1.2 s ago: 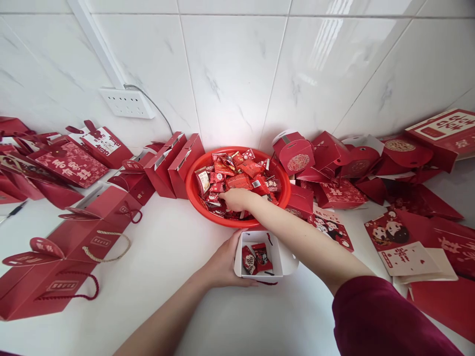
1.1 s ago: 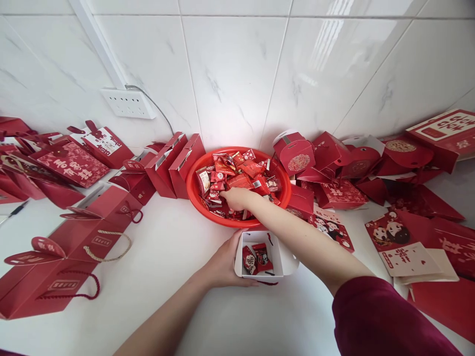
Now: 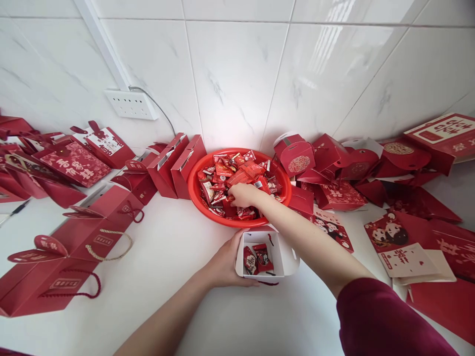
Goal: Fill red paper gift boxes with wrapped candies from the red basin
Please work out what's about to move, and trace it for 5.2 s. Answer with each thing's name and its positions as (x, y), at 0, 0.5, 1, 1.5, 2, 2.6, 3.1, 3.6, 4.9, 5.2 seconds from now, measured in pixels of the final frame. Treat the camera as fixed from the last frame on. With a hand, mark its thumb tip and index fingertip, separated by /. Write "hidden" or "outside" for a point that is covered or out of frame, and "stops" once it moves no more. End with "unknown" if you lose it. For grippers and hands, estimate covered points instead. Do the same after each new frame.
right hand: (233, 205)/(231, 202) (258, 168)/(262, 173) (234, 176)/(229, 177) (217, 192)/(218, 190) unknown

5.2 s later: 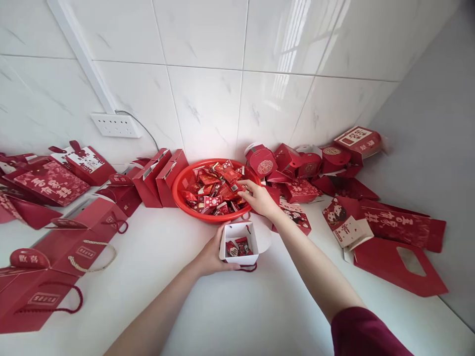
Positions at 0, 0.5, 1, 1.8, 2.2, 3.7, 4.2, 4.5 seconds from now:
red gift box with dark red cord: (240, 243) (242, 243) (247, 251) (244, 249) (246, 254) (251, 254) (251, 247) (249, 248)
right hand: (239, 194)/(237, 184) (260, 214)/(252, 203) (274, 232)/(271, 235) (263, 291)/(254, 236) (261, 268)/(261, 224) (263, 292)/(251, 235) (259, 251)/(254, 231) (257, 251)/(254, 232)

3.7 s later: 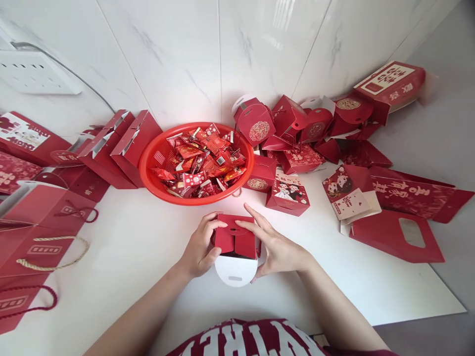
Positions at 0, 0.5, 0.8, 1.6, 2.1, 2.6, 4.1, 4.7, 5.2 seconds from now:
red gift box with dark red cord: (236, 244) (236, 236) (234, 237) (156, 264) (113, 304) (188, 280) (258, 254) hidden hidden
red and white candy packet: hidden hidden hidden hidden hidden hidden (268, 153) (252, 152) (202, 161)
left hand: (221, 248)/(226, 225) (222, 244)/(227, 226) (217, 236)/(229, 222) (167, 264)/(145, 241) (126, 294)/(98, 270) (203, 294)/(200, 254) (261, 267)/(266, 232) unknown
right hand: (250, 282)/(237, 222) (246, 240)/(240, 217) (244, 240)/(240, 218) (251, 240)/(244, 237) (244, 255)/(236, 254) (245, 252)/(237, 251) (277, 201)/(271, 194) (259, 160)/(254, 154) (204, 169)/(203, 157)

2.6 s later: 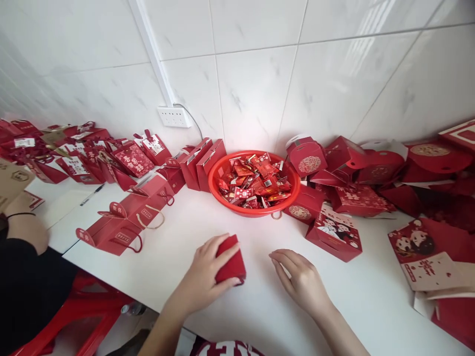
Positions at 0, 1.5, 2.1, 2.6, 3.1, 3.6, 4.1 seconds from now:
red gift box with dark red cord: (229, 261) (295, 267) hidden hidden (169, 130) (174, 147) hidden
red and white candy packet: hidden (318, 179) (303, 177) (256, 175) stops
left hand: (237, 278)/(241, 245) (292, 280)/(303, 249) unknown
right hand: (279, 262)/(271, 258) (321, 225)/(315, 218) (308, 185)/(303, 179) (256, 182)/(257, 173) (312, 225)/(312, 213) (322, 244)/(321, 235) (324, 247)/(321, 238)

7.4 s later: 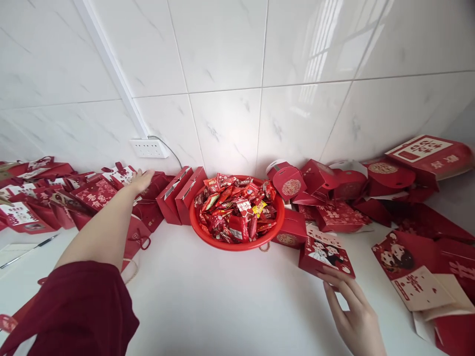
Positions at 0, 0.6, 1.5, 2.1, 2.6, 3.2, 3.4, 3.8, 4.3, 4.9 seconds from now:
red gift box with beige cord: (291, 228) (291, 228) (291, 228) (292, 231) (310, 305) (279, 296) (275, 295) (275, 294) (278, 299) (277, 291)
red box with cartoon couple: (326, 254) (326, 254) (329, 256) (361, 263) stops
right hand: (329, 288)/(321, 278) (332, 304)/(320, 293) (348, 280)/(345, 271) (298, 241)/(298, 213) unknown

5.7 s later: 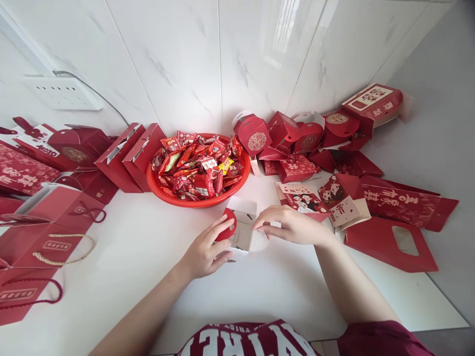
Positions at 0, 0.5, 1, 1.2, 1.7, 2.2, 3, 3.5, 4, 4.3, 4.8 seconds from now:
red gift box with beige cord: (239, 229) (238, 234) (236, 239) (236, 236) (236, 242) (235, 248) (229, 232) (229, 232) (231, 238) stops
left hand: (230, 252)/(233, 248) (221, 242)/(220, 217) (227, 245)/(227, 225) (230, 251)/(229, 222) (232, 270)/(222, 214) (236, 280)/(219, 213) (230, 253)/(208, 206) (230, 255)/(210, 206) (229, 265)/(213, 209) stops
right hand: (260, 234)/(252, 236) (256, 241)/(256, 251) (254, 244)/(251, 248) (252, 243)/(239, 221) (256, 256)/(232, 214) (256, 263)/(228, 221) (242, 211)/(234, 220) (262, 174)/(258, 173) (207, 174)/(210, 167) (206, 171)/(210, 171) (202, 162)/(211, 169)

